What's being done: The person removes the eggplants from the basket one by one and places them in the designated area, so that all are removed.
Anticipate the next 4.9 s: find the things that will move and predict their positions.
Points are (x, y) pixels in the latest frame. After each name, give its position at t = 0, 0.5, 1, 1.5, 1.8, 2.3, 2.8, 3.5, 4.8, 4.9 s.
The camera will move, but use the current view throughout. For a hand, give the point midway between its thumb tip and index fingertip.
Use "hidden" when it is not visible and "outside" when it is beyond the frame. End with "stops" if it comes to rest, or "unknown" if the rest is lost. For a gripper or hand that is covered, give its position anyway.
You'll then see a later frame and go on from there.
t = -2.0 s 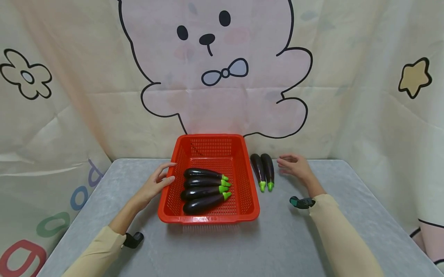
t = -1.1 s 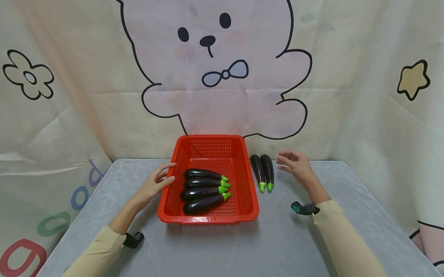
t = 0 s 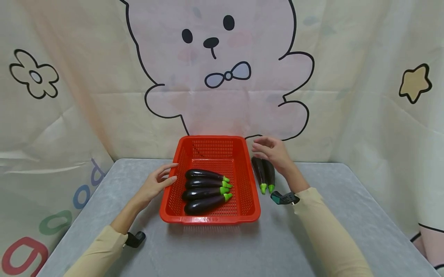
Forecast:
right hand: (258, 144) (245, 139) (231, 138) (219, 144) (215, 148) (214, 156) (211, 167) (211, 173) (209, 169) (208, 168)

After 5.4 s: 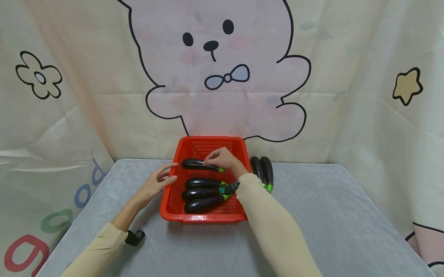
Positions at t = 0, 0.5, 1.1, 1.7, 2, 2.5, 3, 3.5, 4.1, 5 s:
purple eggplant: (202, 165) (203, 156) (207, 150) (216, 144) (222, 143) (233, 141) (247, 141) (260, 147) (277, 157) (285, 166)
right hand: (207, 164) (208, 154) (214, 150) (224, 144) (229, 143) (241, 142) (256, 142) (270, 148) (285, 157) (294, 167)

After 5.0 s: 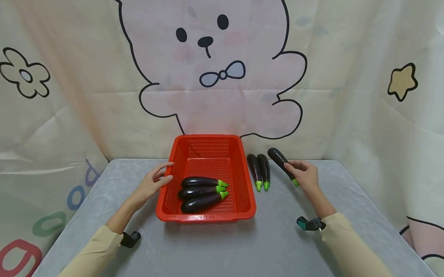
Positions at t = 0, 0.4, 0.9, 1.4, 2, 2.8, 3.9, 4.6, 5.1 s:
purple eggplant: (282, 164) (283, 166) (280, 168) (278, 168) (276, 169) stops
right hand: (291, 164) (291, 167) (288, 169) (286, 169) (283, 169) (288, 166) (269, 145) (241, 137) (226, 138)

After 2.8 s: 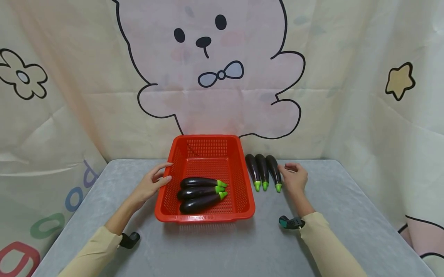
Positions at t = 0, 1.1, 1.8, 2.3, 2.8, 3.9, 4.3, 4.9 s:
right hand: (287, 166) (268, 145) (240, 137) (224, 138) (212, 143) (199, 164) (196, 170) (191, 176)

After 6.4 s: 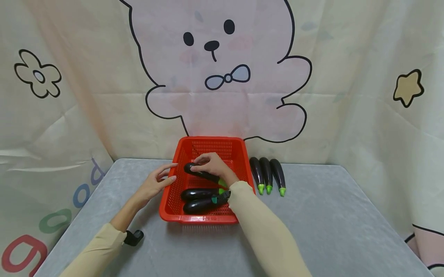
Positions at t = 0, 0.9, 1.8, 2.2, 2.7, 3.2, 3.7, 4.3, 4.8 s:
purple eggplant: (204, 174) (206, 160) (213, 144) (221, 143) (234, 142) (250, 140) (265, 144) (280, 154) (294, 162)
right hand: (195, 167) (199, 147) (210, 132) (219, 131) (235, 129) (254, 126) (270, 129) (285, 139) (299, 148)

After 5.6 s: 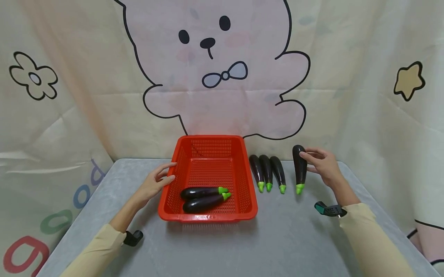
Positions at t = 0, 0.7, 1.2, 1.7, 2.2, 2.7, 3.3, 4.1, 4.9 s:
purple eggplant: (300, 166) (297, 168) (291, 168) (287, 169) (286, 173) stops
right hand: (307, 153) (304, 154) (300, 155) (296, 156) (298, 158) (302, 156) (292, 153) (267, 153) (238, 154)

